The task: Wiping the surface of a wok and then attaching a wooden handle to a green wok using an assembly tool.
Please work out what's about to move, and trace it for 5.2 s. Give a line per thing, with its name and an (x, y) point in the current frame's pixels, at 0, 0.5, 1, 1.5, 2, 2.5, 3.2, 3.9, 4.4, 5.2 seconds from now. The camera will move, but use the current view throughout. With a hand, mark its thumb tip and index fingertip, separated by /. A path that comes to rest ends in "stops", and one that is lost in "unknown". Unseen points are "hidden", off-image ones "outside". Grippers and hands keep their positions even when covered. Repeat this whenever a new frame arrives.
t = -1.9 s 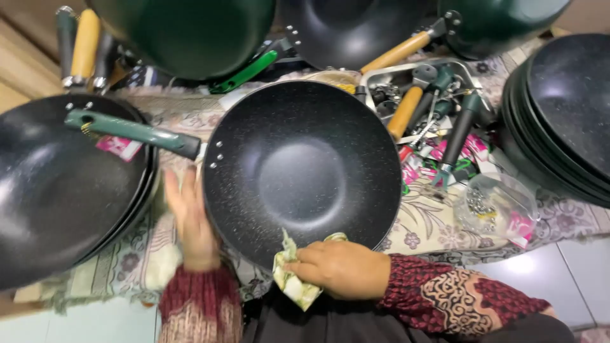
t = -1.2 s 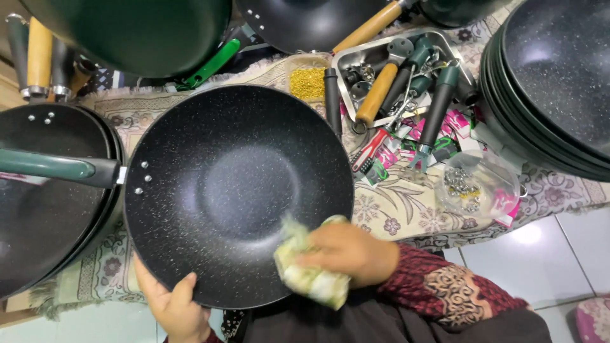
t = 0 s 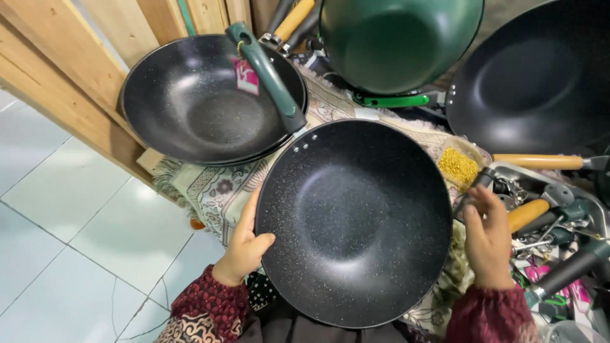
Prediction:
black speckled wok with green handle: (353, 223) (356, 228) (358, 225) (336, 179) (251, 92) (232, 82) (227, 86) (231, 93) (235, 99) (236, 101)
left hand: (271, 233)/(259, 184) (271, 226)/(262, 183) (293, 295)/(267, 236) (252, 246)/(219, 202) (186, 138)/(127, 85) (163, 114)/(128, 67) (146, 112)/(147, 78) (151, 115)/(159, 101) (153, 113)/(158, 105) (164, 111)/(161, 102)
right hand: (471, 206)/(478, 186) (449, 215)/(446, 200) (460, 226)/(458, 208) (448, 216)/(455, 191) (348, 134)/(363, 111) (310, 126)/(328, 102) (299, 123)/(314, 104) (301, 130)/(315, 112) (294, 134)/(311, 113) (294, 136)/(312, 113)

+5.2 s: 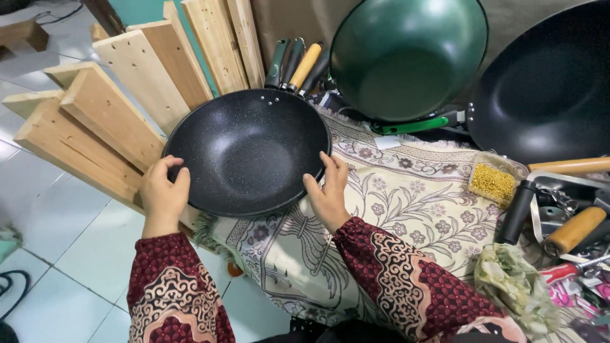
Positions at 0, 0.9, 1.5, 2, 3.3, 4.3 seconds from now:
black speckled wok with green handle: (248, 152) (307, 173) stops
left hand: (183, 171)/(181, 163) (357, 294)/(360, 268) (445, 320)/(459, 299) outside outside outside
right hand: (306, 177)/(321, 152) (397, 325)/(391, 293) outside outside outside outside

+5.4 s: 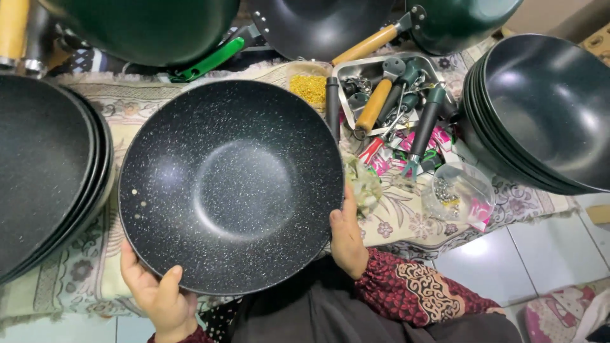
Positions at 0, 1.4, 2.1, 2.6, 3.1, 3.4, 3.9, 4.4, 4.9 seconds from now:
crumpled patterned wiping cloth: (362, 186) (373, 178) (386, 192) stops
handleless green wok with speckled interior: (232, 187) (234, 191) (247, 196) (253, 193) (262, 190) (253, 190) (230, 152) (288, 208) (254, 203)
left hand: (178, 269)/(128, 239) (175, 254)/(132, 211) (172, 251)/(137, 217) (163, 236)/(145, 212) (187, 249)/(153, 220) (176, 258)/(135, 222) (161, 270)/(130, 253) (258, 309)/(264, 323) (240, 277)/(255, 276)
right hand: (336, 211)/(346, 178) (364, 205)/(362, 190) (333, 195)/(322, 176) (336, 197)/(325, 177) (327, 188)/(334, 160) (320, 140)/(324, 112) (313, 93)/(299, 82) (343, 129)/(328, 115) (323, 152)/(314, 140)

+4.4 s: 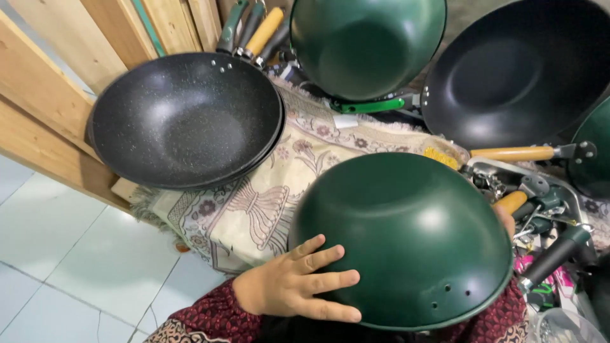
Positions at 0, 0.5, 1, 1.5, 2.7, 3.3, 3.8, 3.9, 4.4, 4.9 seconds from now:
handleless green wok with speckled interior: (400, 238) (360, 219) (357, 212) (353, 208) (351, 192) stops
black cylindrical handle tool: (463, 184) (463, 184) (463, 184) (463, 184) (463, 184) (451, 188) (461, 187) (500, 189) (529, 215) (527, 220)
left hand: (347, 303)/(360, 314) (325, 271)/(343, 277) (316, 261)/(343, 272) (332, 279)/(348, 270) (344, 266)/(347, 236) (340, 266)/(342, 237) (339, 266)/(342, 236) (340, 265)/(343, 237) (344, 266)/(347, 238) (346, 266)/(348, 237)
right hand: (479, 200)/(464, 182) (440, 211)/(434, 197) (429, 213)/(431, 194) (422, 214)/(426, 194) (431, 215)/(429, 201) (443, 220)/(442, 202) (444, 214)/(452, 201) (472, 216)/(485, 203) (507, 228)/(521, 218) (415, 247)/(420, 230)

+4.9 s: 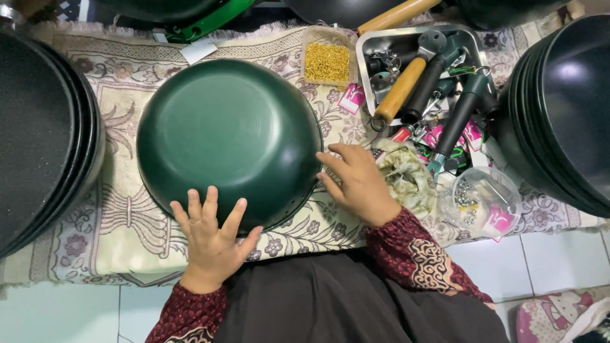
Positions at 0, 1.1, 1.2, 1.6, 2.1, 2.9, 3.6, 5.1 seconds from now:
crumpled patterned wiping cloth: (408, 177) (393, 161) (391, 176) (407, 182) (412, 185) (375, 197) stops
handleless green wok with speckled interior: (229, 148) (229, 148) (229, 148) (229, 148) (229, 148) (229, 148) (229, 148) (211, 150)
left hand: (260, 225)/(243, 200) (265, 216)/(254, 195) (265, 216)/(254, 195) (265, 215)/(253, 194) (268, 216)/(259, 194) (268, 217)/(260, 199) (267, 217)/(261, 199) (198, 236)/(152, 212)
right hand: (320, 175)/(319, 154) (371, 174)/(382, 144) (366, 183)/(376, 157) (361, 195)/(373, 193) (363, 189)/(369, 184) (325, 193)/(330, 188) (333, 185)/(337, 177) (293, 202)/(298, 138)

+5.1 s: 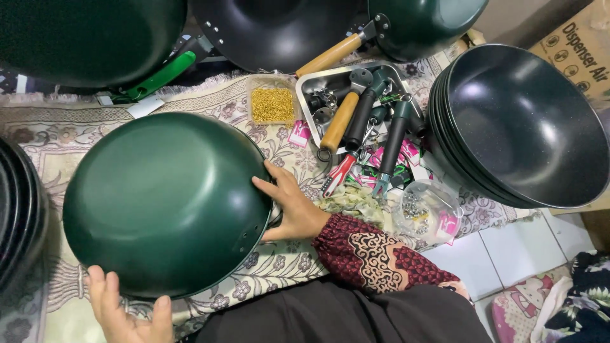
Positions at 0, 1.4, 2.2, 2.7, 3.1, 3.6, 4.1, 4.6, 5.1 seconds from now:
handleless green wok with speckled interior: (169, 204) (163, 201) (152, 211) (154, 211) (151, 210) (154, 207) (162, 202) stops
wooden handle with metal bracket: (339, 122) (339, 122) (338, 122) (351, 127) (376, 123) (396, 211) (353, 261) (334, 286) (323, 298)
left hand: (163, 294)/(110, 278) (209, 265)/(225, 241) (197, 262)/(219, 247) (195, 267)/(220, 248) (189, 267)/(218, 241) (201, 252)/(212, 233) (198, 255)/(213, 227) (202, 244)/(228, 224) (197, 253)/(219, 231)
right hand: (260, 241)/(254, 180) (316, 169)/(320, 133) (330, 148)/(337, 123) (349, 145)/(365, 120) (381, 166)/(398, 128) (429, 263)/(445, 229) (392, 311)/(407, 288) (369, 333)/(379, 313) outside/(360, 318)

